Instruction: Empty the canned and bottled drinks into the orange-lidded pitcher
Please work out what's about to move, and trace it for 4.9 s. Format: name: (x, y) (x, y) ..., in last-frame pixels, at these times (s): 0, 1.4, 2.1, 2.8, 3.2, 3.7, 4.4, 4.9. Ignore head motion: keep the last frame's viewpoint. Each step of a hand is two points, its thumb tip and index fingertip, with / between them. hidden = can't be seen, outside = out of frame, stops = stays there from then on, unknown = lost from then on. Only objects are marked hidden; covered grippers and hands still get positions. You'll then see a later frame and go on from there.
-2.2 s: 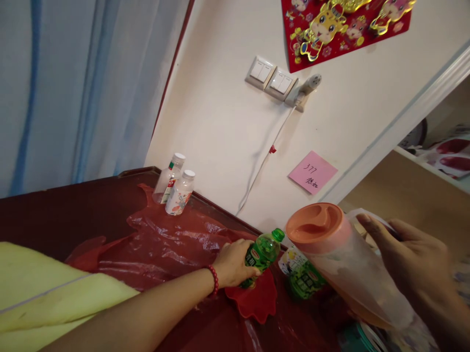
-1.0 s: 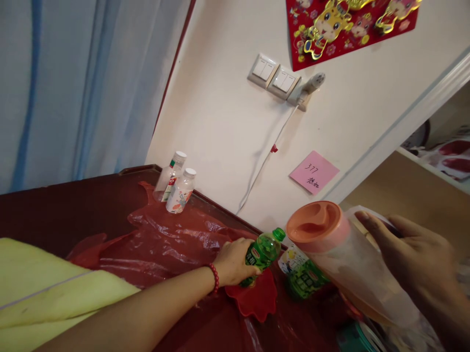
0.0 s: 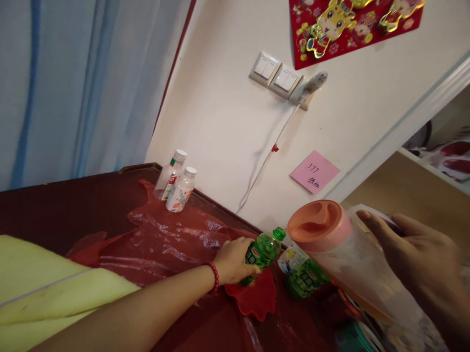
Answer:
right hand: (359, 213)/(375, 236) (361, 212)/(382, 238) (361, 212)/(379, 233) (359, 210)/(380, 236) (360, 210)/(379, 235) (359, 210)/(380, 235) (361, 210)/(387, 239) (361, 211)/(381, 233)

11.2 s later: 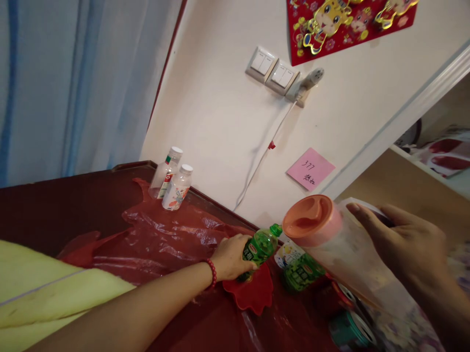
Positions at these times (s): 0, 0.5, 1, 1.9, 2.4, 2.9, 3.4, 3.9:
orange-lidded pitcher: (347, 253) (337, 255) (336, 283) (333, 311) (337, 316) stops
green bottle cap: hidden hidden hidden hidden outside outside (276, 339) (284, 300)
left hand: (257, 268)/(254, 243) (255, 265)/(255, 242) (255, 258)/(256, 237) (258, 255)/(254, 235) (260, 257)/(256, 237) (260, 259)/(257, 240) stops
right hand: (350, 206)/(368, 228) (353, 211)/(367, 237) (399, 268)/(389, 297) (413, 332)/(382, 343) outside/(417, 350) outside outside (274, 309)/(274, 297)

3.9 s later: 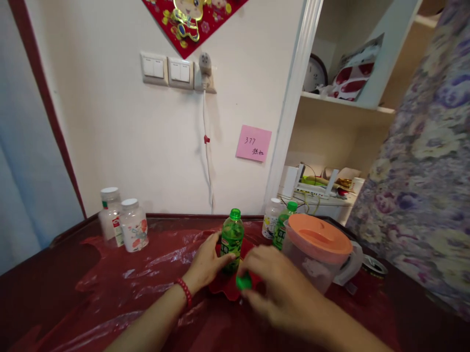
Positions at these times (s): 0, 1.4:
green bottle cap: (244, 283) (233, 214)
right hand: (247, 293)/(241, 283) (235, 214)/(229, 211)

